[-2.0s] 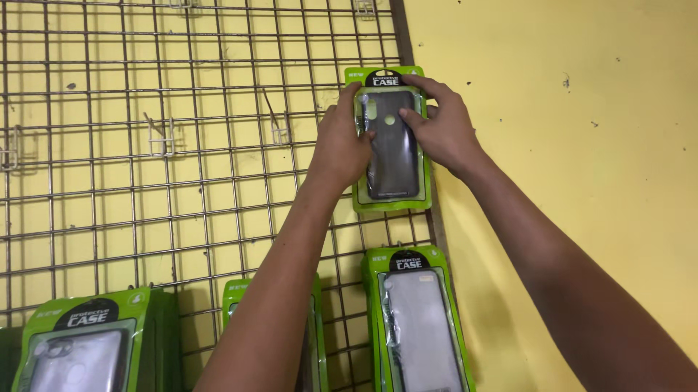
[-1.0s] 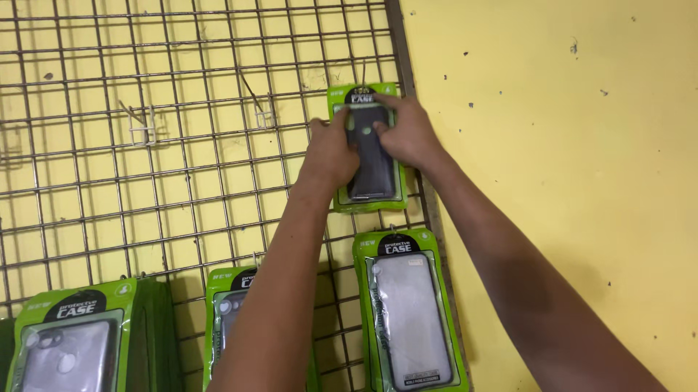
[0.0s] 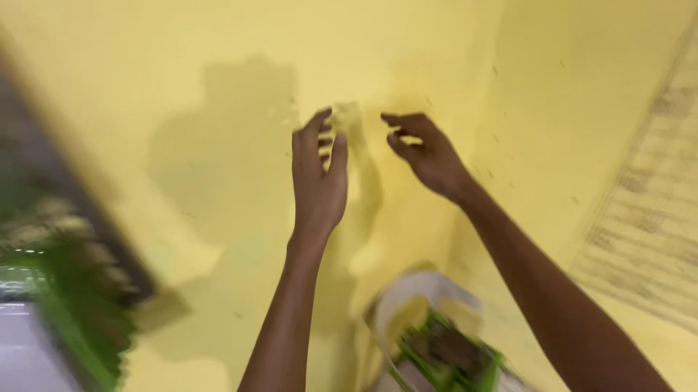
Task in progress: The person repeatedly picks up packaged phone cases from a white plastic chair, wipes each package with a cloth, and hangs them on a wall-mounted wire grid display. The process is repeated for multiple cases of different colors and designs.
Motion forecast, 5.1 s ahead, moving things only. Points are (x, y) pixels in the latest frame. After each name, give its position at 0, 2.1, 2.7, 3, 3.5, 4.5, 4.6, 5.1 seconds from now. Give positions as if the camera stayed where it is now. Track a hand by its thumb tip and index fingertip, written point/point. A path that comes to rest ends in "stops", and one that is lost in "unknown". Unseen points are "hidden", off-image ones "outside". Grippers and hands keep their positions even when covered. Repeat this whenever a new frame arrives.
black phone case in green package: hidden (508, 325) (546, 283) (567, 290) (525, 291) (563, 304) (546, 308) (530, 309)
gray-brown wiping cloth: (449, 351) (551, 348) (544, 260) (523, 261) (574, 309) (526, 273) (533, 285) (567, 299)
left hand: (339, 139)/(329, 113) (496, 351)/(495, 332) (514, 289)/(525, 271) (528, 285)/(531, 273) (503, 288)/(506, 275) (525, 299)/(521, 274) (514, 309)/(509, 283) (524, 311)/(512, 313)
right hand: (389, 138)/(384, 117) (543, 302)/(545, 308) (568, 257)/(548, 246) (555, 271)/(529, 241) (581, 279)/(562, 281) (571, 266)/(530, 267) (580, 282)/(539, 283) (568, 299)/(554, 295)

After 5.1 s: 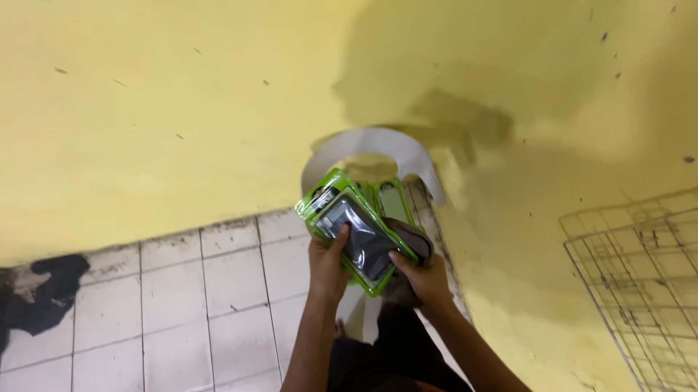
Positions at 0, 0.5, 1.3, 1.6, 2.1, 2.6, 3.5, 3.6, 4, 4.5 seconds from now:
black phone case in green package: (351, 232) (361, 261) (373, 264) (343, 272) (177, 307) outside hidden hidden hidden hidden
gray-brown wiping cloth: (406, 250) (401, 219) (398, 206) (398, 206) (398, 206) hidden hidden hidden hidden hidden
left hand: (341, 229)/(334, 220) (351, 244)/(349, 241) (366, 251)/(364, 247) (327, 268)/(321, 254) (95, 315)/(95, 318) unknown
right hand: (391, 256)/(396, 239) (402, 212)/(404, 211) (400, 221)/(393, 225) (336, 238)/(335, 239) (141, 281)/(158, 277) unknown

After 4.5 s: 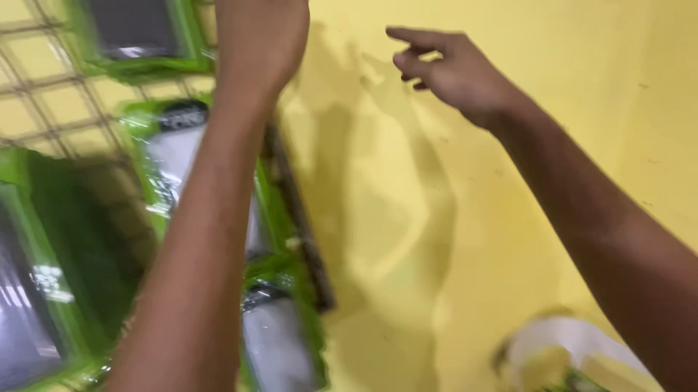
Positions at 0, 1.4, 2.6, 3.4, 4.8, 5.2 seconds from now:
red-stickered gray phone case in green package: hidden (577, 369) (642, 322) (662, 317) (644, 332) outside
gray-brown wiping cloth: hidden (611, 353) (678, 306) (683, 292) outside (653, 368)
left hand: (325, 13)/(307, 12) (601, 384)/(564, 374) (630, 326)/(632, 313) (658, 317)/(603, 311) (636, 321)/(618, 324) (651, 381)/(638, 383)
right hand: (400, 66)/(393, 38) (626, 362)/(605, 335) (683, 334)/(651, 313) (680, 283)/(659, 295) outside/(692, 340) (655, 363)/(657, 368)

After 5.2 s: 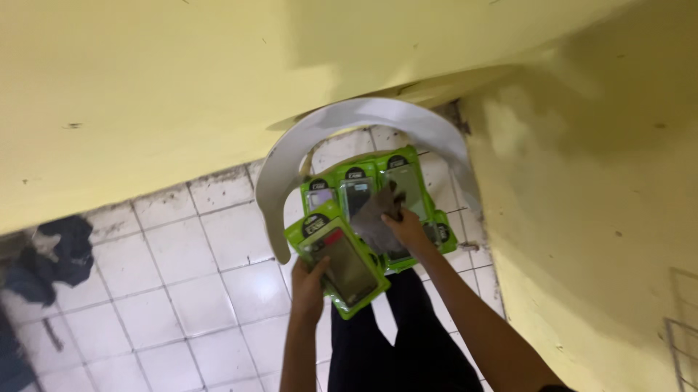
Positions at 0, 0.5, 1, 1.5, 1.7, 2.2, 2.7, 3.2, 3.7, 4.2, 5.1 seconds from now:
red-stickered gray phone case in green package: (337, 261) (351, 266) (253, 348) outside outside hidden hidden hidden hidden hidden hidden
blue-labeled smoky phone case in green package: (358, 194) (358, 194) (358, 194) (358, 194) (358, 194) (358, 194) (358, 194) (358, 194) (358, 194) (358, 194) (352, 170)
gray-brown wiping cloth: (376, 219) (381, 202) (381, 202) (381, 202) (381, 202) (381, 202) (381, 202) (381, 202) (381, 202) (381, 202) (380, 184)
left hand: (325, 256)/(322, 244) (337, 264)/(334, 253) (231, 356)/(228, 341) outside unknown
right hand: (383, 216)/(388, 212) (394, 215)/(398, 204) (247, 343)/(244, 326) outside unknown

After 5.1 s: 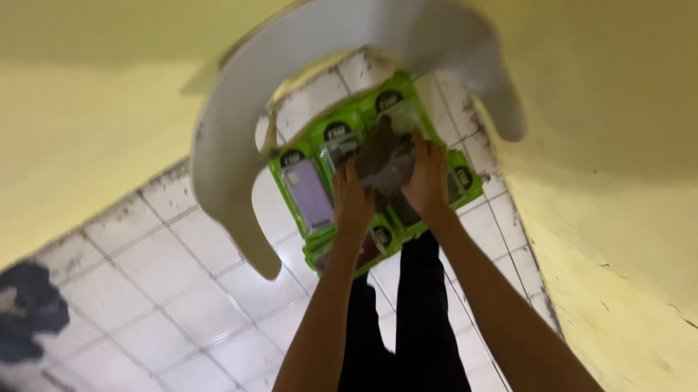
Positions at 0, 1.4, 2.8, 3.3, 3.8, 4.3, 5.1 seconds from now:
blue-labeled smoky phone case in green package: (344, 155) (425, 265) outside outside outside (396, 375) (381, 302)
gray-brown wiping cloth: (385, 161) (520, 232) outside outside outside (471, 370) (410, 185)
left hand: (370, 188)/(353, 158) (385, 280)/(403, 239) outside outside/(261, 379) outside/(395, 380) (361, 359)/(328, 294) (375, 309)/(353, 289)
right hand: (398, 170)/(418, 133) (481, 251)/(489, 214) unknown

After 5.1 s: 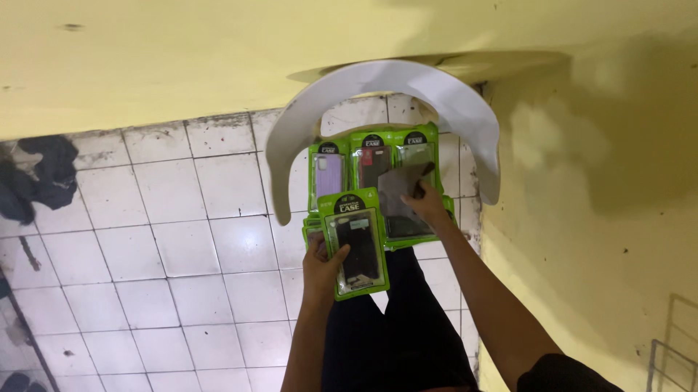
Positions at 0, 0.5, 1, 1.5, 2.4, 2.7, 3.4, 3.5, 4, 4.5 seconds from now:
blue-labeled smoky phone case in green package: (353, 244) (335, 272) outside outside hidden hidden hidden hidden hidden hidden
gray-brown wiping cloth: (399, 189) (389, 202) stops
left hand: (346, 248)/(334, 233) (323, 274)/(313, 257) outside outside unknown
right hand: (401, 200)/(413, 183) (378, 227)/(374, 224) (124, 368)/(123, 355) outside unknown

